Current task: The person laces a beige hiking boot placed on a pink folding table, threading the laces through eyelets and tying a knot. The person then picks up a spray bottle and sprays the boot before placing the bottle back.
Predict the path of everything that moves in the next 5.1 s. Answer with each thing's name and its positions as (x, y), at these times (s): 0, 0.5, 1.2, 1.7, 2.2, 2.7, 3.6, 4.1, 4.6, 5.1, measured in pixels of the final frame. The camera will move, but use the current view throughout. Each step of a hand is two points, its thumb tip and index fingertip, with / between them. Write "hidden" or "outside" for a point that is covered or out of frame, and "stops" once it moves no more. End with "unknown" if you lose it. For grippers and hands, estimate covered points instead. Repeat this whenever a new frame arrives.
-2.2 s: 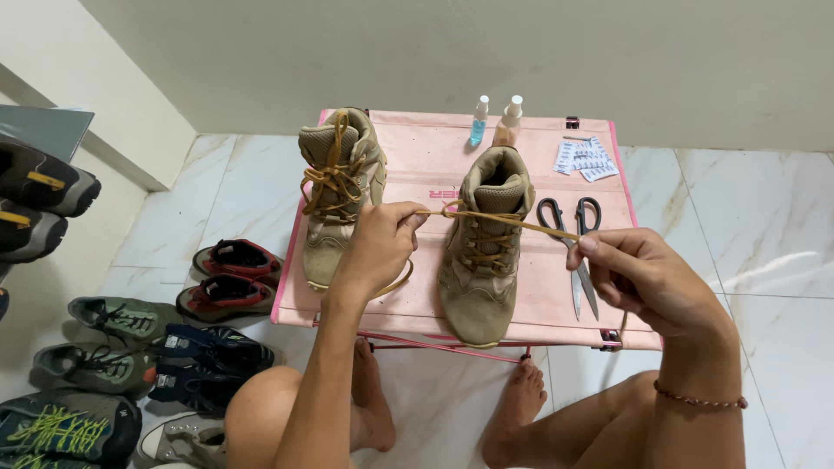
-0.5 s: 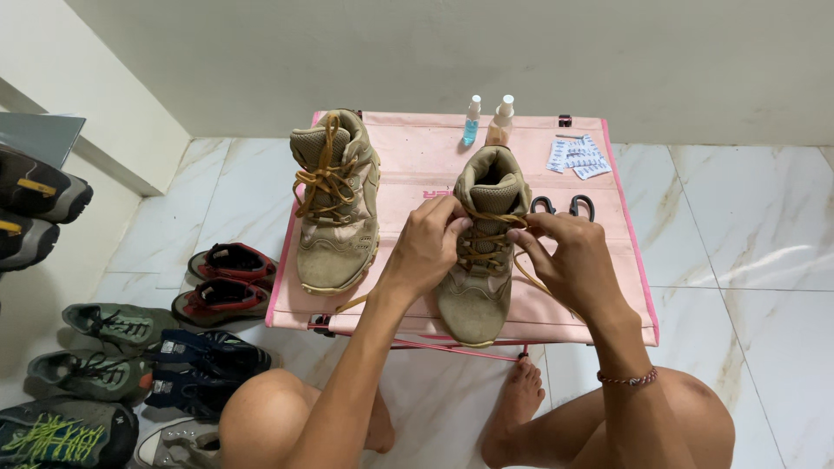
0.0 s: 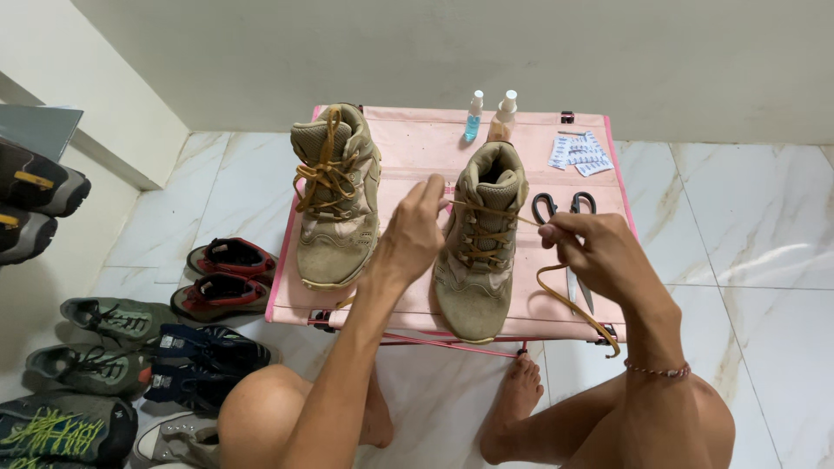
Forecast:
mustard-yellow bootlace: (493, 214) (495, 212) (493, 213) (499, 215) (500, 232) (492, 236) (497, 238) (503, 257) (488, 224) (494, 254)
left hand: (439, 205)/(449, 207) (455, 205)/(465, 224) (481, 204)/(486, 200) (485, 213)/(491, 212) (496, 217)/(509, 223) (491, 212)/(457, 216) (496, 233)/(494, 225) (496, 225)/(518, 226) (483, 222)/(487, 195) (495, 241)/(478, 199)
right hand: (547, 233)/(546, 253) (556, 219)/(542, 243) (500, 228)/(499, 220) (496, 221)/(498, 208) (501, 220)/(499, 212) (501, 220)/(499, 215) (507, 223)/(502, 223) (509, 225)/(506, 224) (499, 228)/(494, 229) (498, 225)/(493, 226)

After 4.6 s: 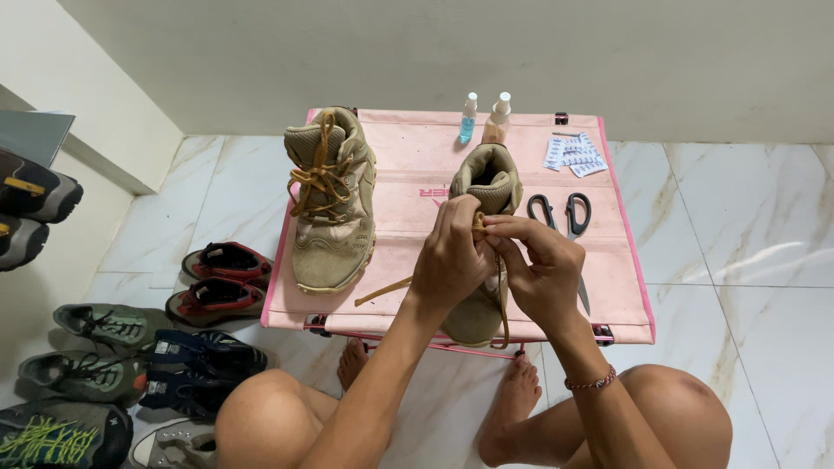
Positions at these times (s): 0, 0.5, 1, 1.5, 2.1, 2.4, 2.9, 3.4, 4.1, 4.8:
mustard-yellow bootlace: (481, 227) (487, 257) (484, 224) (493, 223) (488, 226) (485, 222) (484, 224) (495, 223) (489, 223) (484, 217)
left hand: (476, 225)/(479, 198) (488, 243)/(470, 202) (458, 206)/(429, 213) (442, 206)/(418, 214) (433, 199)/(408, 204) (462, 216)/(430, 205) (467, 238)/(453, 252) (493, 238)/(497, 233) (482, 219)/(485, 216) (473, 215)/(474, 206)
right hand: (492, 231)/(486, 232) (491, 228)/(486, 229) (502, 226)/(500, 226) (525, 220)/(526, 222) (523, 224)/(524, 227) (514, 246)/(519, 238) (513, 227)/(531, 246) (511, 236)/(517, 252) (504, 215)/(496, 220) (496, 222)/(490, 212)

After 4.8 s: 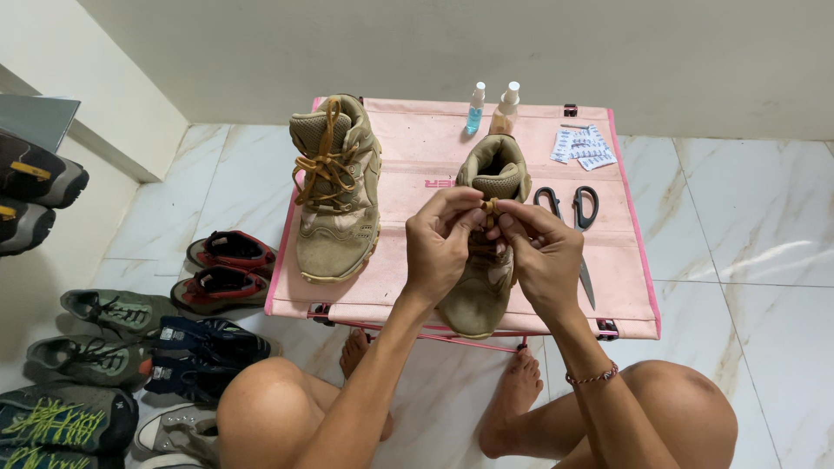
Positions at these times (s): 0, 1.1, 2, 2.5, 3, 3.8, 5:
mustard-yellow bootlace: (490, 208) (493, 227) (489, 219) (487, 220) (485, 222) (493, 214) (493, 217)
left hand: (480, 206)/(480, 198) (485, 216)/(495, 216) (483, 224)/(491, 208) (470, 224)/(490, 196) (486, 232)/(463, 199) (440, 195)/(419, 196) (519, 261)/(450, 193)
right hand: (502, 214)/(497, 203) (504, 212)/(503, 208) (495, 220)/(495, 216) (492, 222)/(489, 219) (496, 219)/(494, 219) (530, 216)/(529, 214) (523, 219)/(509, 220)

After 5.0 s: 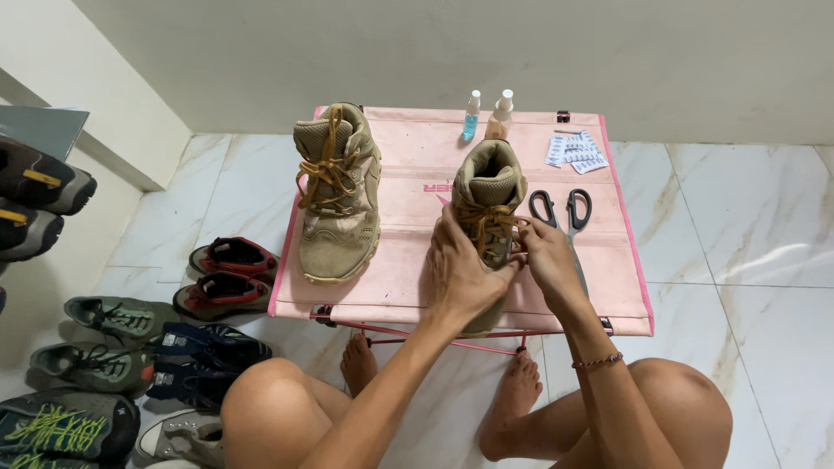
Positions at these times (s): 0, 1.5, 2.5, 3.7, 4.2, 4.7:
beige hiking boot: (483, 229) (496, 232) (494, 227) (477, 208) (469, 212) (469, 215)
mustard-yellow bootlace: (490, 219) (472, 151) stops
left hand: (515, 261)/(448, 196) (507, 265)/(485, 234) (492, 272)/(462, 190) (525, 254)/(439, 187) (489, 252)/(419, 182) (464, 249)/(415, 166)
right hand: (519, 222)/(506, 223) (533, 199)/(538, 197) (558, 205)/(553, 185) (543, 220)/(532, 196) (512, 234)/(506, 192) (518, 216)/(504, 207)

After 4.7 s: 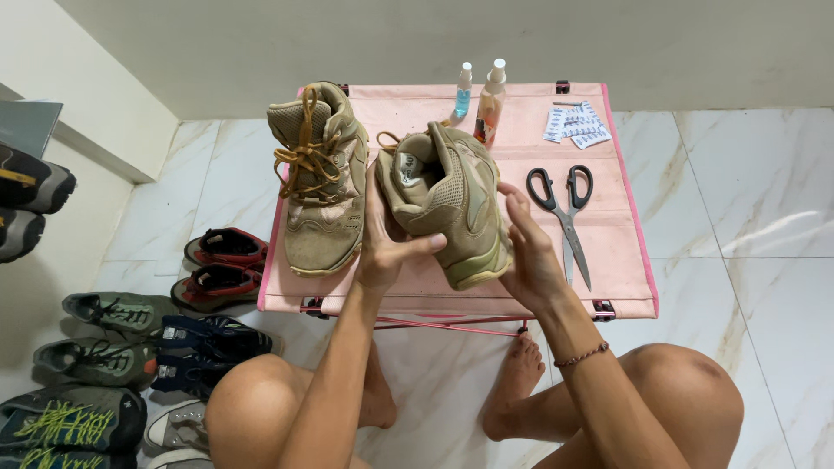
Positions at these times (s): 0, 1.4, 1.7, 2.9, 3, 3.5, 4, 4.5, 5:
beige hiking boot: (450, 202) (441, 187) (440, 182) (458, 199) (455, 195) (463, 192) (462, 193) (462, 193) (471, 198)
orange spray bottle with white nozzle: (489, 107) (489, 107) (489, 107) (522, 217) (520, 220) (536, 194) (535, 192) (518, 223) (561, 190)
left hand: (451, 237)/(396, 148) (477, 234)/(398, 182) (479, 241)/(394, 186) (449, 213)/(376, 175) (439, 206)/(367, 172) (440, 213)/(384, 178) (443, 216)/(387, 179) (444, 214)/(387, 178) (445, 226)/(389, 174)
right hand: (511, 197)/(498, 187) (489, 205)/(486, 194) (485, 135)/(505, 127) (535, 168)/(499, 190) (535, 169)/(494, 187) (527, 160)/(519, 209) (515, 166)/(524, 213) (494, 199)/(515, 247) (564, 123)/(547, 193)

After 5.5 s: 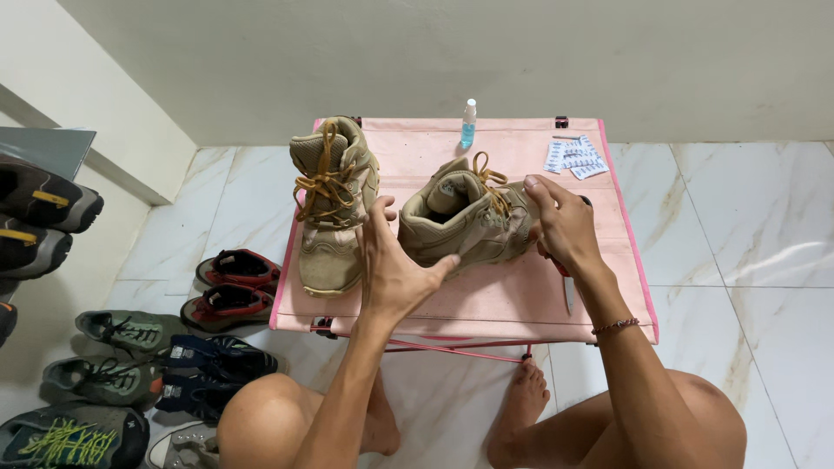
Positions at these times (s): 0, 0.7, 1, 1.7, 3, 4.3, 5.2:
beige hiking boot: (469, 221) (465, 218) (466, 217) (454, 238) (458, 239) (433, 235) (434, 225)
orange spray bottle with white nozzle: (547, 237) (521, 237) (490, 257) (512, 261) (554, 247) (549, 239) (508, 196)
left hand: (453, 259)/(393, 195) (450, 238)/(418, 178) (429, 225)/(409, 169) (431, 234)/(420, 180) (455, 254)/(420, 204) (456, 236)/(402, 189) (456, 243)/(399, 192)
right hand: (522, 180)/(521, 182) (509, 206)/(503, 222) (476, 225)/(481, 264) (485, 218)/(488, 257) (540, 180)/(537, 231) (538, 172)/(532, 216) (479, 206)/(506, 214)

